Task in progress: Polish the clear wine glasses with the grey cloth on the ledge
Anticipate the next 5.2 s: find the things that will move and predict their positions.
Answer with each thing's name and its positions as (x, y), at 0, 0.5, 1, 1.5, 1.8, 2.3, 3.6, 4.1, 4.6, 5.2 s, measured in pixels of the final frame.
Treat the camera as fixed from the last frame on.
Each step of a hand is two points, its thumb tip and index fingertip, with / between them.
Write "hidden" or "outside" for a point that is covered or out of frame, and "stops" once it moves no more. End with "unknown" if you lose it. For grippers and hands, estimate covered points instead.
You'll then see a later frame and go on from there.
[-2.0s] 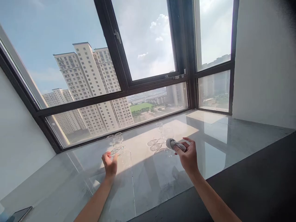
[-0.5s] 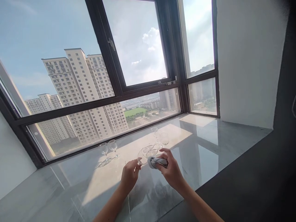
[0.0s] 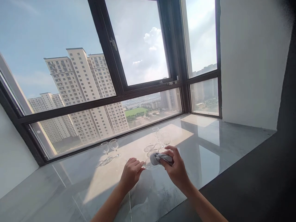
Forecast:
grey cloth: (160, 159) (162, 162) (159, 164) (165, 154) (155, 165) (163, 160) (158, 157) (167, 154) (166, 159) (157, 165)
clear wine glass: (151, 163) (152, 164) (152, 166) (148, 170) (147, 156) (151, 163) (130, 154) (140, 143) (146, 136) (146, 136)
left hand: (144, 167)/(145, 164) (143, 167)/(145, 164) (149, 170)/(149, 174) (147, 172)/(150, 179) (147, 165)/(146, 173) (147, 169)/(148, 173) (141, 158)/(143, 158) unknown
right hand: (161, 158)/(165, 150) (162, 162)/(163, 152) (161, 161)/(164, 153) (165, 154)/(172, 148) (155, 164)/(160, 156) (163, 159)/(166, 151) (161, 157)/(166, 153) (170, 156)/(167, 140) (172, 162)/(166, 142) (162, 167)/(154, 152)

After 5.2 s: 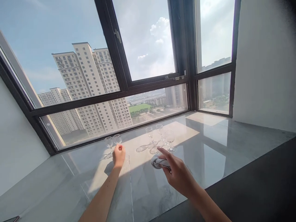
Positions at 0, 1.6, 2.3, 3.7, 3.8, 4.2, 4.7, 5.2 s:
grey cloth: (160, 163) (160, 163) (160, 163) (166, 155) (167, 154) (170, 153) (166, 162) (166, 160)
clear wine glass: (117, 141) hidden (117, 142) (160, 164) (159, 162) (157, 160) (159, 164) (157, 165)
right hand: (165, 164)/(157, 149) (164, 163)/(159, 150) (164, 164)/(158, 151) (167, 156)/(169, 145) (169, 154)/(171, 144) (171, 152)/(173, 145) (168, 162)/(167, 153) (167, 160)/(169, 155)

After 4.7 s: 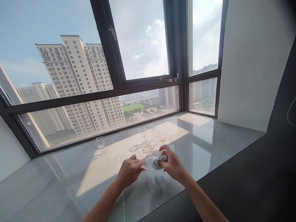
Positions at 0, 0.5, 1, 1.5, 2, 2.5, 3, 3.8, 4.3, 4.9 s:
grey cloth: (158, 161) (158, 159) (158, 154) (148, 164) (152, 148) (141, 156) (144, 153) (156, 154) (152, 157) (116, 154)
clear wine glass: (151, 163) (150, 164) (150, 157) (141, 168) (131, 152) (119, 151) (119, 150) (146, 140) stops
clear wine glass: (100, 144) (100, 144) (100, 144) (100, 144) (100, 144) (100, 144) (100, 144) (100, 144) (104, 145) (116, 157)
left hand: (144, 168)/(144, 166) (146, 170)/(149, 178) (146, 163)/(144, 168) (135, 174)/(135, 182) (135, 160)/(136, 165) (134, 153)/(136, 157) (133, 151)/(135, 153) (127, 148)/(124, 146) (107, 152)/(109, 152) (113, 155)/(117, 158)
right hand: (160, 161)/(159, 152) (159, 159)/(161, 154) (160, 152)/(163, 145) (151, 162)/(153, 152) (150, 147)/(158, 145) (141, 155)/(147, 151) (146, 152)/(152, 149) (156, 153)/(160, 149) (153, 158)/(154, 154) (124, 155)/(116, 154)

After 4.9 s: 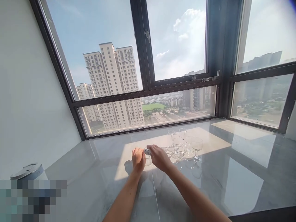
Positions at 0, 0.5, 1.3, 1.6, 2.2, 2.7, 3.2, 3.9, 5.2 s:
grey cloth: (148, 151) (159, 143) (160, 150) (157, 152) (156, 150) (161, 146) (154, 151) (158, 150) (157, 152)
clear wine glass: (146, 154) (154, 148) (151, 150) (148, 150) (149, 148) (153, 153) (149, 157) (150, 149) (153, 154)
left hand: (143, 151)/(146, 154) (145, 152)/(149, 153) (143, 152)/(147, 150) (142, 152)/(144, 152) (145, 154)/(144, 156) (146, 155)/(149, 156) (145, 157)/(145, 161) (145, 153)/(146, 157) (149, 158)/(147, 165)
right hand: (155, 153)/(149, 151) (161, 143)/(162, 139) (161, 149)/(162, 143) (157, 153)/(158, 146) (155, 150)/(159, 144) (161, 147)/(165, 142) (154, 151)/(158, 144) (158, 149)/(161, 144) (157, 149)/(162, 145)

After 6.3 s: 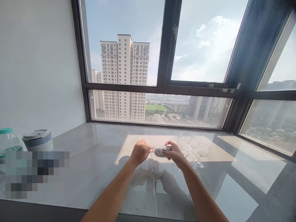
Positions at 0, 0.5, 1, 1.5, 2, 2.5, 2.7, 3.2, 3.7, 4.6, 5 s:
grey cloth: (162, 151) (168, 142) (159, 153) (177, 140) (232, 164) (227, 164) (226, 163) (228, 165) stops
clear wine glass: (158, 151) (159, 146) (148, 135) (145, 137) (175, 158) (187, 151) (187, 149) (187, 152) stops
left hand: (150, 150)/(150, 153) (156, 152)/(153, 158) (155, 142)/(156, 144) (154, 144)/(154, 146) (179, 167)/(178, 166) (187, 160)/(186, 161) (186, 158)/(183, 158) (208, 200)/(207, 204) (204, 186)/(201, 191) (190, 168)/(190, 163) (197, 173)/(189, 162)
right hand: (162, 151)/(165, 146) (170, 140)/(174, 141) (156, 150)/(161, 147) (181, 142)/(183, 141) (233, 165)/(240, 165) (229, 165)/(231, 161) (229, 166)/(231, 161) (230, 164)/(232, 163) stops

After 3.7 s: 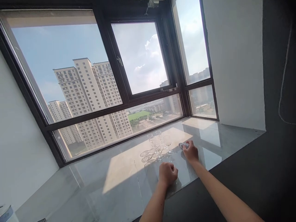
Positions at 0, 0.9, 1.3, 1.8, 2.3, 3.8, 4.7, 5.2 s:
clear wine glass: (158, 151) (157, 152) (158, 151) (150, 157) (115, 157) (115, 158) (114, 156) (114, 156)
left hand: (175, 170)/(174, 175) (164, 162)/(164, 158) (170, 162)/(164, 157) (159, 167)/(156, 165) (125, 164)/(122, 163) (125, 170)/(124, 169) (137, 164)/(137, 165) (177, 163)/(174, 156)

